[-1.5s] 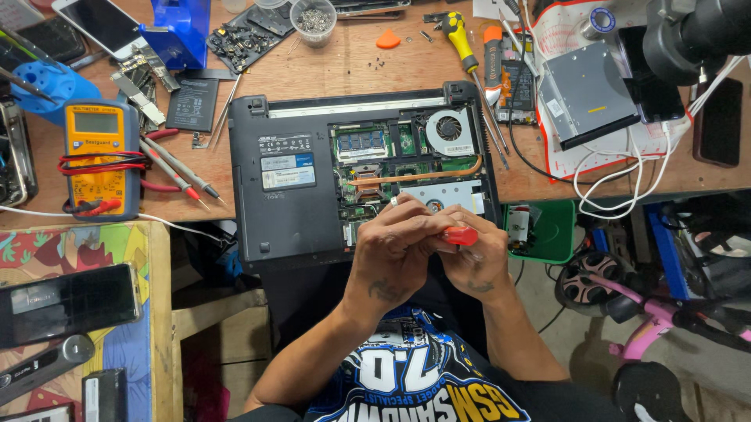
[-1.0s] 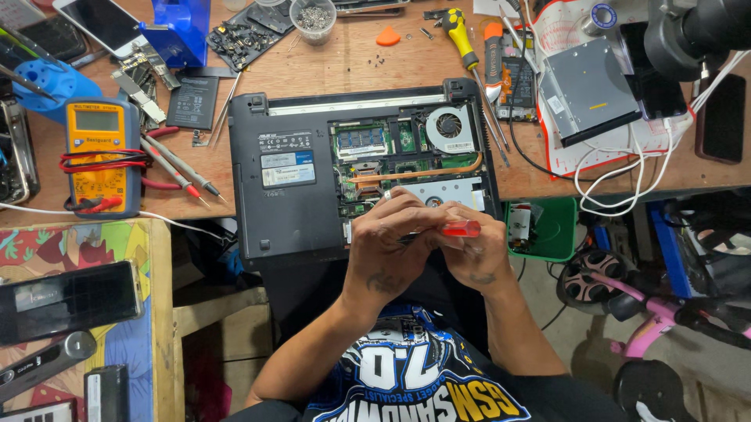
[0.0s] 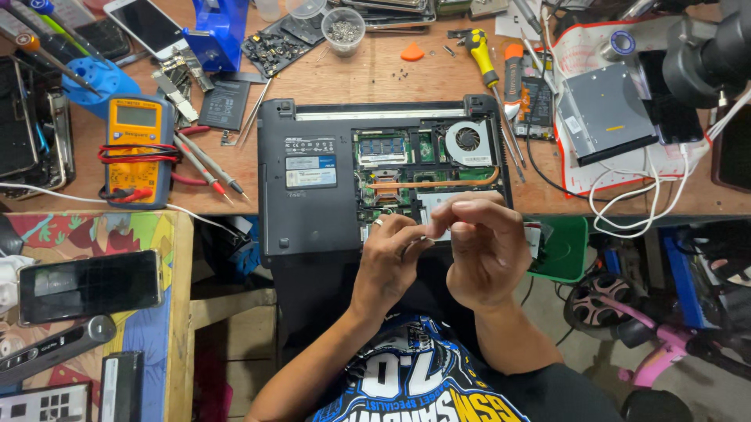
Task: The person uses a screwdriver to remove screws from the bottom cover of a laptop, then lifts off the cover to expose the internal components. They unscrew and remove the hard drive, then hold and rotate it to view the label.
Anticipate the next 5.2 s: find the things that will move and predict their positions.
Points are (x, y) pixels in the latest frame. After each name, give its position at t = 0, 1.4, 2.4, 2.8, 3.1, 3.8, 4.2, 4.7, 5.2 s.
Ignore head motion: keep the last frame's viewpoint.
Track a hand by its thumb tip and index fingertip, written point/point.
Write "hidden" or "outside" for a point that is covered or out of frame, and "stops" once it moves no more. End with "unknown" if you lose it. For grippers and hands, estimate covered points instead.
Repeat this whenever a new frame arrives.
red-handled screwdriver: (437, 233) (433, 234) (463, 222) (461, 226) (457, 215) (467, 225) (467, 217) (470, 213) (536, 191)
left hand: (430, 243)/(432, 231) (423, 240)/(428, 238) (428, 240)/(425, 239) (424, 240)/(425, 236) (422, 240)/(427, 234) (425, 241)/(426, 234) (425, 240)/(425, 234) (427, 240)/(425, 235) (427, 224)/(418, 222)
right hand: (460, 226)/(465, 208) (457, 244)/(460, 224) (443, 235)/(458, 196) (443, 231)/(445, 215) (440, 233)/(441, 212) (438, 234)/(442, 219) (442, 233)/(447, 214) (447, 226)/(447, 206) (502, 205)/(510, 183)

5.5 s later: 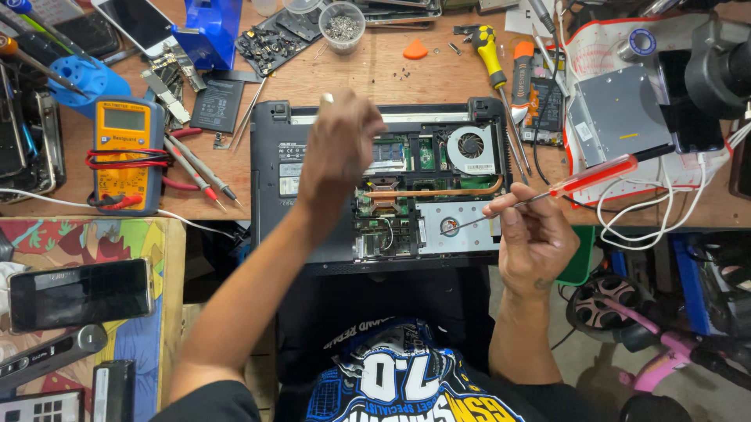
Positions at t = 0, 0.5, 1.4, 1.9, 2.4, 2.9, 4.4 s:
red-handled screwdriver: (542, 196) (540, 171) (441, 64) (438, 61) (450, 72) stops
left hand: (377, 126)/(372, 129) (363, 87)/(362, 81) (449, 227)/(437, 198) (457, 259)/(448, 199) stops
right hand: (507, 209)/(519, 187) (510, 190)/(517, 166) (457, 88)/(446, 70) (442, 73)/(439, 61) (484, 113)/(488, 106) (499, 241)/(499, 209) (496, 216)/(506, 199)

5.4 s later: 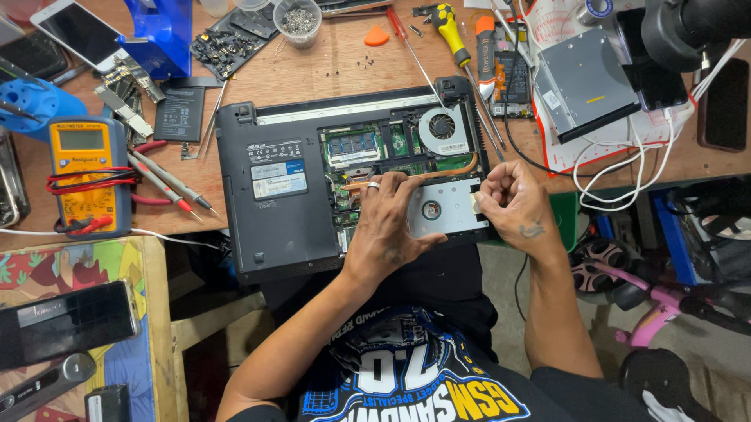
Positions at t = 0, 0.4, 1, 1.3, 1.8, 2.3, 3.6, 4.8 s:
hard drive in silver caddy: (444, 209) (444, 206) (451, 204) (454, 204) (454, 205) (471, 200) (398, 201) (401, 194)
left hand: (440, 242)/(424, 175) (443, 238)/(421, 177) (441, 240)/(420, 179) (442, 240)/(422, 179) (440, 241)/(423, 181) (445, 245)/(422, 166) (383, 215)/(373, 177) (386, 209)/(381, 176)
right hand: (476, 194)/(491, 180) (478, 191)/(493, 178) (487, 188)/(498, 175) (491, 191)/(492, 166) (480, 200)/(484, 171) (502, 195)/(514, 162) (446, 223)/(461, 196) (411, 214)/(417, 186)

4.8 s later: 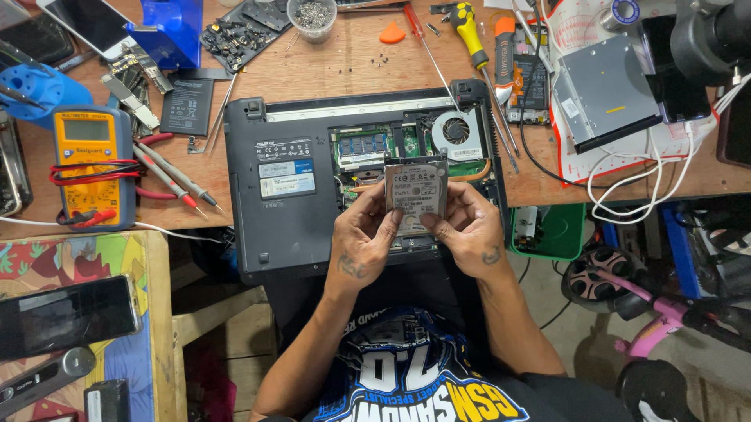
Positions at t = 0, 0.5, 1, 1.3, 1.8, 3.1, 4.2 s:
left hand: (401, 213)/(398, 178) (401, 225)/(393, 175) (400, 231)/(391, 173) (399, 232)/(391, 172) (397, 233)/(391, 173) (401, 231)/(390, 173) (413, 223)/(402, 193)
right hand: (425, 218)/(432, 190) (428, 218)/(435, 188) (430, 217)/(436, 187) (430, 216)/(436, 185) (433, 226)/(435, 183) (435, 230)/(435, 184) (423, 221)/(432, 198)

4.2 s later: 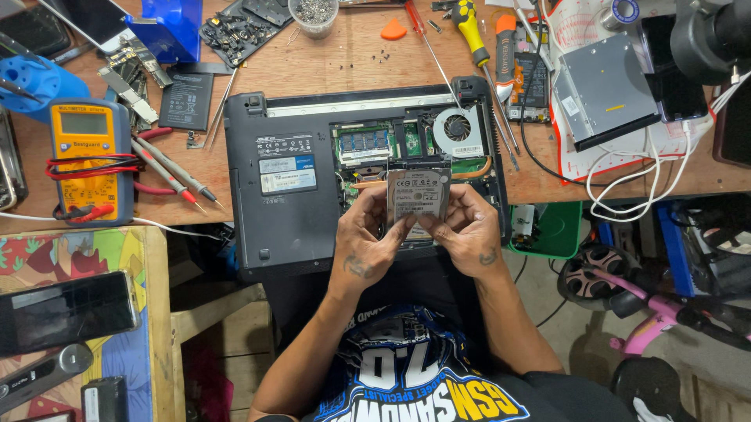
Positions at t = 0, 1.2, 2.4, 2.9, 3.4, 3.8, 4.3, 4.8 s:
hard drive in silver caddy: (418, 202) (414, 209) (413, 215) (411, 212) (415, 212) (414, 209) (386, 208) (373, 212)
left hand: (414, 220)/(403, 190) (401, 197)/(401, 211) (385, 203)/(401, 218) (376, 199)/(397, 208) (388, 206)/(401, 207) (390, 206)/(399, 204) (347, 207)/(369, 192) (332, 215)/(352, 198)
right hand: (423, 219)/(432, 196) (422, 224)/(431, 206) (442, 186)/(428, 190) (428, 214)/(431, 182) (432, 215)/(436, 181) (431, 212)/(435, 178) (406, 205)/(407, 169) (390, 207)/(393, 171)

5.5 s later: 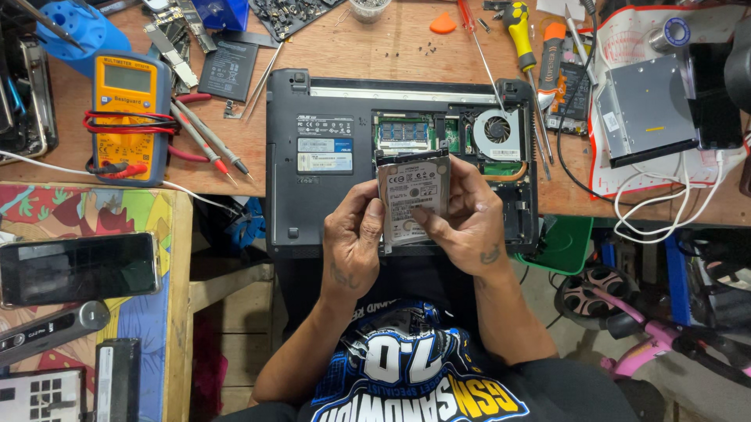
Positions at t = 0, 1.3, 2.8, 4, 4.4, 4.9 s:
hard drive in silver caddy: (414, 199) (416, 194) (433, 196) (426, 197) stops
left hand: (377, 201)/(395, 187) (402, 214)/(398, 178) (411, 235)/(412, 177) (410, 228)/(403, 171) stops
right hand: (418, 211)/(436, 157) (430, 217)/(449, 151) (435, 199)/(457, 158) (446, 216)/(461, 157) (444, 221)/(461, 157) (443, 229)/(458, 159)

